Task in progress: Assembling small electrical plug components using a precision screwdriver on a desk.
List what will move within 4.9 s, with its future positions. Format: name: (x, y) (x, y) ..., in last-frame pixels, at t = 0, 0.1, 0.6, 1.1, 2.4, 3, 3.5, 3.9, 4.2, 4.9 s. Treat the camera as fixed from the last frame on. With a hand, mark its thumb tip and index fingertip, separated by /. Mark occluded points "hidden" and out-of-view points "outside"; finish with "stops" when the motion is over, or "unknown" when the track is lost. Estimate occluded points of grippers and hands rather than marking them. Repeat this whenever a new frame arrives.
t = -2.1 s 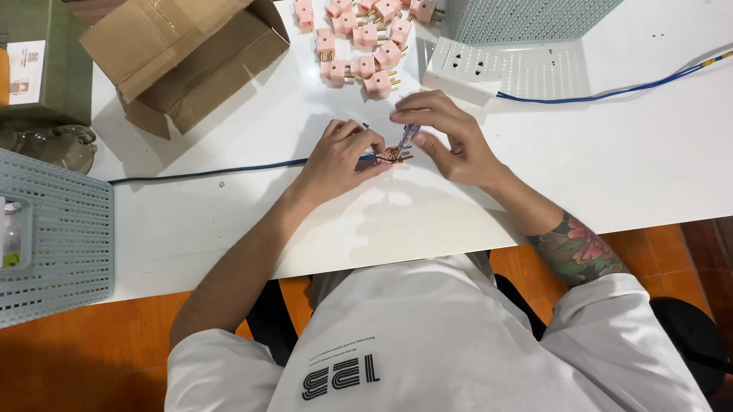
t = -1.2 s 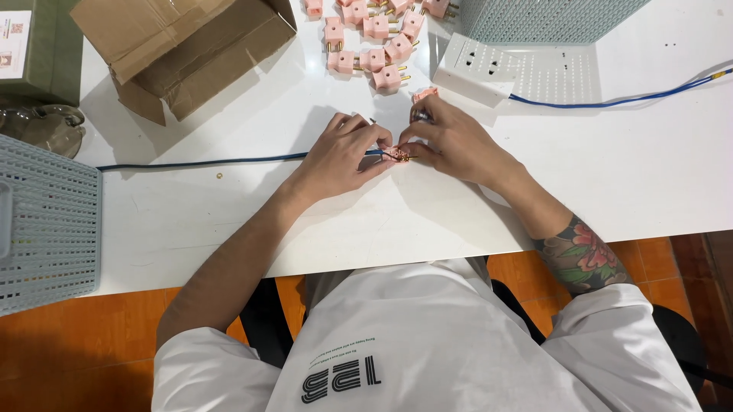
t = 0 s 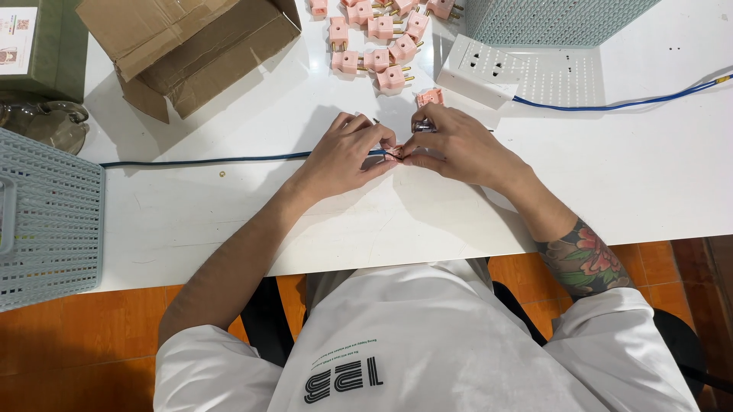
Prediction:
clear-handled screwdriver: (425, 126) (425, 129) (425, 126) (426, 124) (429, 119) (427, 116) (440, 108) (453, 99) (431, 118) (430, 118)
left hand: (393, 162)/(392, 146) (391, 162)/(392, 145) (393, 161)/(392, 143) (393, 162)/(392, 143) (369, 133)/(373, 128) (359, 126)/(360, 116) (404, 157)/(401, 139) stops
right hand: (408, 161)/(409, 151) (407, 162)/(408, 157) (408, 159)/(408, 151) (409, 160)/(409, 149) (407, 162)/(412, 140) (407, 160)/(406, 134) (435, 115)/(415, 114) (436, 110)/(433, 87) (430, 120)/(420, 94) (432, 118)/(423, 89)

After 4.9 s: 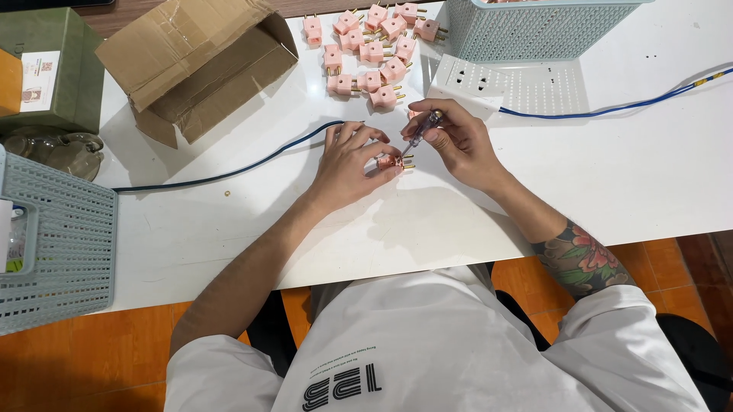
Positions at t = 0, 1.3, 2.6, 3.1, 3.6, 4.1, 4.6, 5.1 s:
clear-handled screwdriver: (420, 130) (408, 136) (430, 110) (428, 121) (416, 131) (413, 128) (406, 131) (413, 125)
pink plug cover: (413, 113) hidden (395, 143) (398, 149) (395, 162) (391, 161) (387, 162) (396, 157)
left hand: (399, 172)/(395, 157) (396, 171)/(391, 157) (392, 150)/(393, 139) (382, 181)/(371, 134) (373, 182)/(372, 138) (373, 145)/(366, 141) (384, 144)/(377, 138) (392, 172)/(391, 156)
right hand: (422, 131)/(412, 105) (409, 138)/(408, 118) (406, 137)/(407, 131) (400, 159)/(406, 134) (400, 178)/(400, 147) (397, 175)/(399, 148) (394, 176)/(396, 150) (395, 171)/(403, 147)

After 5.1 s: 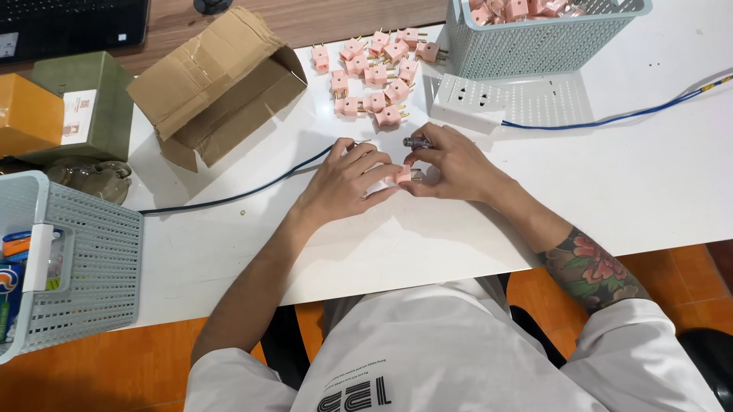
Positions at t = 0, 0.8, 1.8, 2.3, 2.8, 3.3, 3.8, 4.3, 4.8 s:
clear-handled screwdriver: (418, 142) (422, 137) (426, 137) (435, 132) (425, 143) (420, 150) (423, 150) (423, 156) (424, 157)
left hand: (399, 187)/(398, 172) (393, 178)/(395, 170) (391, 175)/(394, 169) (395, 183)/(398, 163) (400, 189)/(397, 172) stops
right hand: (403, 186)/(409, 163) (402, 184)/(406, 159) (399, 179)/(407, 152) (436, 137)/(413, 120) (424, 142)/(426, 133) (409, 157)/(411, 146) (414, 157)/(416, 147) (410, 164)/(414, 155) (410, 165)/(415, 155)

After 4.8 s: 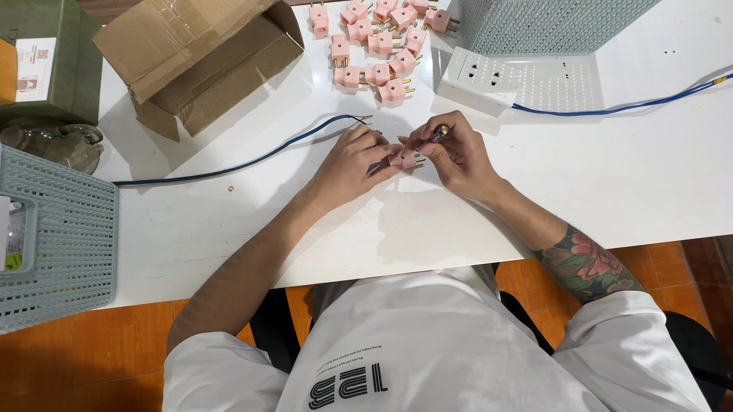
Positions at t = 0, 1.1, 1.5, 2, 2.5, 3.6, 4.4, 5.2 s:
clear-handled screwdriver: (433, 137) (404, 120) (391, 134) (410, 137) (409, 138) (424, 140) (411, 128) (407, 128)
pink plug body with brass pins: (404, 160) (344, 86) (360, 94) (388, 119) (384, 122) (367, 101) (366, 103) (369, 110)
pink plug cover: (404, 158) (344, 84) (360, 93) (387, 117) (384, 120) (367, 99) (366, 101) (369, 109)
left hand: (398, 170)/(398, 153) (345, 100)/(340, 79) (357, 105)/(357, 92) (387, 131)/(385, 119) (387, 136)/(385, 122) (366, 112)/(366, 99) (368, 119)/(362, 114) (370, 125)/(363, 120)
right hand: (417, 145)/(423, 135) (401, 124)/(389, 113) (393, 135)/(385, 129) (395, 127)/(399, 121) (394, 130)/(395, 122) (419, 147)/(419, 134) (421, 137)/(410, 133) (395, 140)/(403, 117)

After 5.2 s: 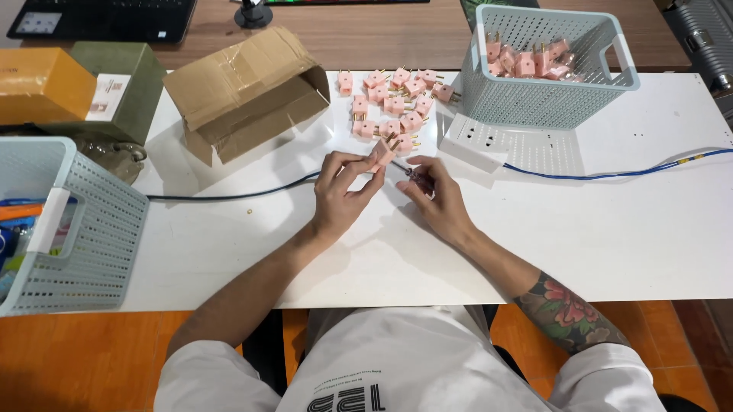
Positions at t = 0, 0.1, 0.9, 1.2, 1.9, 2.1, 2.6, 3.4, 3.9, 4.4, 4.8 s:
pink plug body with brass pins: (381, 154) (384, 157) (392, 165) (394, 167) (389, 162) (392, 164) (389, 159) (374, 138) (380, 143) stops
pink plug cover: (381, 153) (384, 156) (391, 164) (394, 166) (389, 161) (392, 163) (389, 158) (374, 136) (380, 142) stops
left hand: (381, 167)/(376, 161) (383, 169)/(379, 165) (388, 177)/(386, 175) (388, 177)/(386, 178) (387, 171)/(383, 172) (386, 172)/(384, 171) (384, 168)/(382, 168) (372, 152)/(365, 143) (378, 153)/(375, 141) (382, 161)/(373, 145) (381, 160)/(373, 143)
right hand: (401, 183)/(409, 165) (407, 182)/(413, 173) (415, 178)/(413, 173) (413, 179)/(411, 174) (410, 181)/(411, 175) (418, 174)/(409, 172) (410, 180)/(413, 173) (423, 172)/(420, 163) (416, 180)/(415, 171) (415, 183)/(415, 176) (419, 174)/(402, 179)

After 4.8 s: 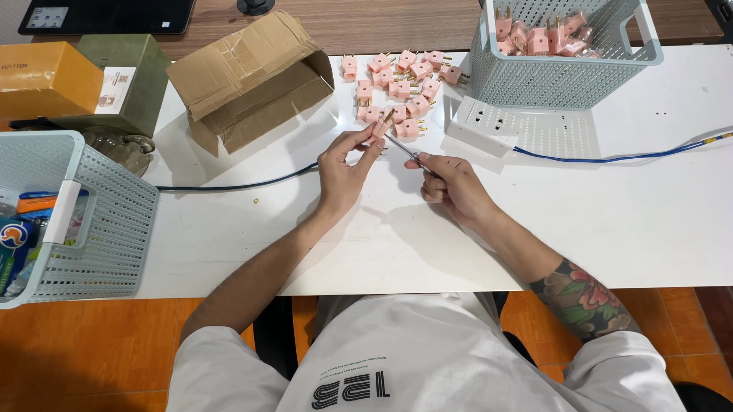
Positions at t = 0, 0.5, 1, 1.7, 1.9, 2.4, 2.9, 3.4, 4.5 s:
clear-handled screwdriver: (416, 158) (412, 174) (412, 174) (412, 174) (412, 174) (412, 174) (412, 174) hidden (468, 135)
pink plug body with brass pins: (380, 129) (385, 138) (309, 112) hidden hidden hidden hidden hidden hidden
pink plug cover: (380, 128) (385, 137) (309, 111) hidden hidden hidden hidden hidden hidden
pink two-pin plug: (407, 129) (407, 129) (407, 129) (407, 129) (407, 129) (407, 129) (399, 134) (388, 160) (382, 155)
left hand: (384, 144)/(376, 128) (380, 147)/(381, 126) (305, 134)/(279, 121) (288, 152)/(268, 138) (286, 159)/(270, 141) (283, 146)/(261, 130) (372, 156)/(369, 130) (391, 168)/(392, 138) (388, 170)/(380, 141)
right hand: (423, 158)/(406, 165) (412, 168)/(416, 140) (309, 116)/(306, 104) (227, 104)/(234, 107) (229, 108)/(235, 113) (250, 103)/(252, 97) (408, 139)/(408, 125) (398, 168)/(396, 148) (450, 143)/(455, 137)

